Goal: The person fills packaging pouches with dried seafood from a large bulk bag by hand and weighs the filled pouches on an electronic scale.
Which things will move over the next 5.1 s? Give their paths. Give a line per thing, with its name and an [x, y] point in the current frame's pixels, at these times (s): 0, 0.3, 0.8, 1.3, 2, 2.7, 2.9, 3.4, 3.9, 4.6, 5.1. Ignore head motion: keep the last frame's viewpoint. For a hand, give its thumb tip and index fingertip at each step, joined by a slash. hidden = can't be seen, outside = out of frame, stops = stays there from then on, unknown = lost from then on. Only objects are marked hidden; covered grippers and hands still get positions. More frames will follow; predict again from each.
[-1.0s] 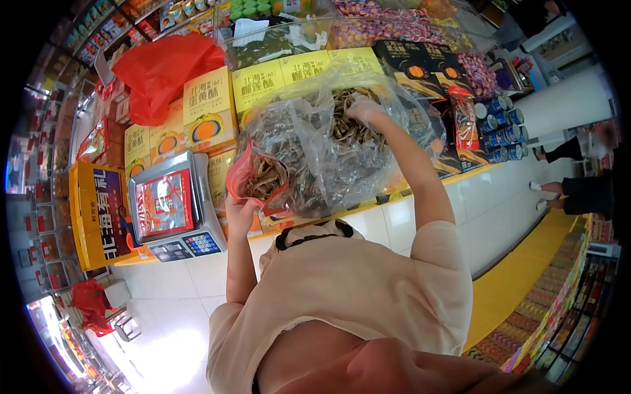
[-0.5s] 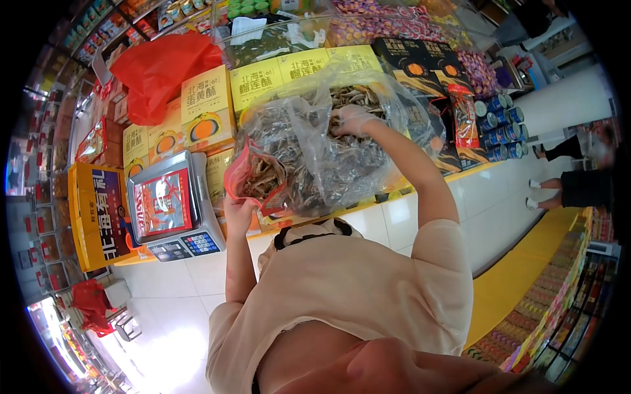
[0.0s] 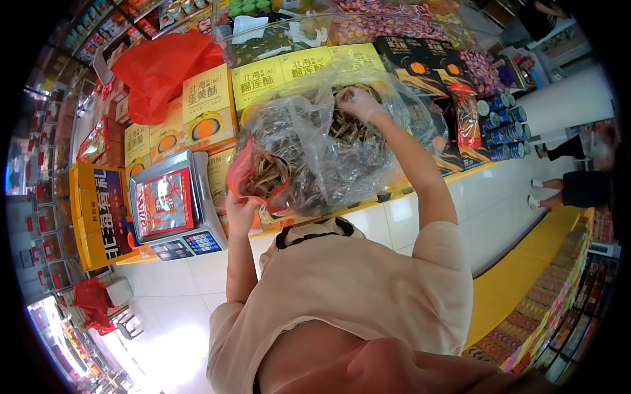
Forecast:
red packaging pouch: [259, 177] [273, 163] [294, 172] [290, 181] [246, 170] [248, 175] stops
handful of dried fish: [345, 99] [383, 76] [308, 127] [291, 152] hidden hidden hidden hidden hidden hidden hidden
left hand: [262, 197]/[247, 169] [266, 183]/[256, 154] [287, 178]/[282, 146] [286, 183]/[281, 150] [249, 195]/[232, 168] [251, 197]/[230, 172] [250, 199]/[232, 176] [249, 198]/[232, 177] [249, 198]/[232, 178] [248, 198]/[233, 180] [250, 200]/[236, 182]
right hand: [343, 108]/[343, 97] [377, 78]/[377, 65] [293, 151]/[283, 134] [281, 170]/[273, 152] [353, 129]/[338, 119] [335, 120]/[332, 117] [333, 125]/[319, 117] [330, 122]/[317, 118] [331, 124]/[323, 122] [335, 128]/[332, 128] [344, 133]/[335, 131]

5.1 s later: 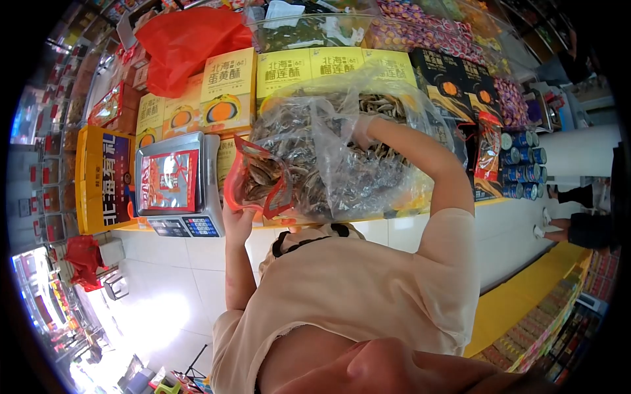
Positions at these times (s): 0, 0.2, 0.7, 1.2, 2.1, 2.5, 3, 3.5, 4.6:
red packaging pouch: [258, 180] [259, 179] [259, 181] [258, 181] [268, 172] [292, 166] [331, 162] [348, 149] [349, 144]
handful of dried fish: hidden hidden hidden hidden [397, 123] [415, 115] [404, 115] [405, 102] [395, 110]
left hand: [255, 202]/[243, 180] [255, 201]/[242, 179] [255, 202]/[242, 178] [255, 203]/[241, 179] [266, 195]/[250, 168] [290, 183]/[273, 147] [342, 159]/[337, 125] [373, 130]/[375, 100] [356, 127]/[359, 99]
right hand: [363, 143]/[354, 139] [364, 144]/[350, 138] [367, 150]/[361, 144] [372, 158]/[371, 151] [397, 130]/[396, 117] [412, 120]/[416, 110] [413, 123]/[420, 92] [410, 127]/[404, 103] [410, 132]/[394, 100]

